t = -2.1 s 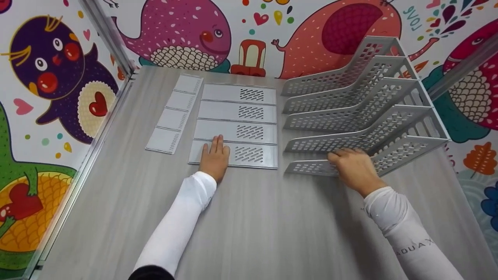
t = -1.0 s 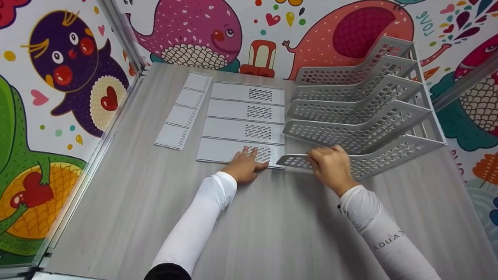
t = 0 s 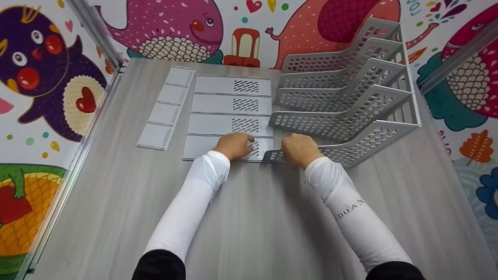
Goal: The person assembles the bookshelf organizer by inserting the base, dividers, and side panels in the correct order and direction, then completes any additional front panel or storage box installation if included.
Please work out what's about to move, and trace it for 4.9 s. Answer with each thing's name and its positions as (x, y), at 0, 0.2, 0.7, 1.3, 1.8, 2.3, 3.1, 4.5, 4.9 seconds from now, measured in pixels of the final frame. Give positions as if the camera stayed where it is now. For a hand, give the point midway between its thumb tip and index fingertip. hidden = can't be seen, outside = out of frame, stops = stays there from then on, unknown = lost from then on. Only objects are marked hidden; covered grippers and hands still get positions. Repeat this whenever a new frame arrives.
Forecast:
grey perforated divider rack: (349, 93) (348, 95) (349, 95) (344, 98) (342, 98) stops
left hand: (253, 149) (264, 128) (277, 121) (271, 130) (268, 131) (269, 131) (270, 102) (265, 105) (264, 106)

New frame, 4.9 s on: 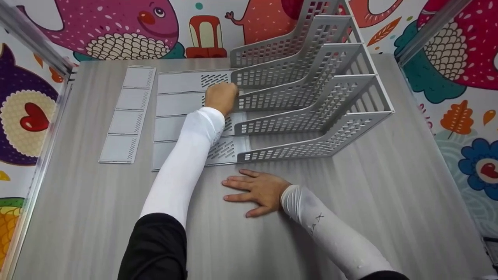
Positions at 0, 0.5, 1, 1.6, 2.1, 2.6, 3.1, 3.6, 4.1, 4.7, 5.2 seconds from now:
left hand: (234, 101) (230, 78) (231, 74) (230, 74) (227, 77) (229, 76) (229, 78) (234, 104) stops

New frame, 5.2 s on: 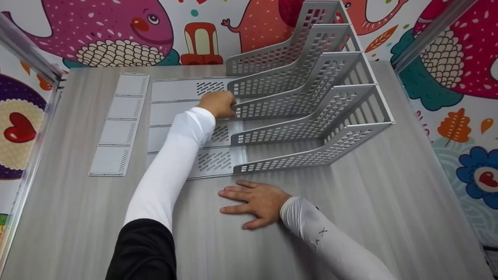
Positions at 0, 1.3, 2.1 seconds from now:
left hand: (233, 113) (235, 71) (235, 71)

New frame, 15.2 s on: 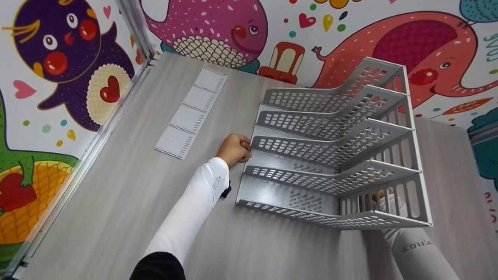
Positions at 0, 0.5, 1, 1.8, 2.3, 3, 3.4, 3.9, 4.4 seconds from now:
grey perforated divider rack: (338, 148) (337, 146) (332, 142) (333, 143) (336, 145) (323, 140) (317, 137) stops
wide grey slotted base panel: (294, 162) (294, 161) (285, 152) (282, 150) (285, 149) (263, 134) (259, 125) (263, 122) (267, 120)
left hand: (252, 154) (256, 145) (250, 131) (240, 122) (244, 130) (238, 109) (235, 93) (241, 87) (251, 82)

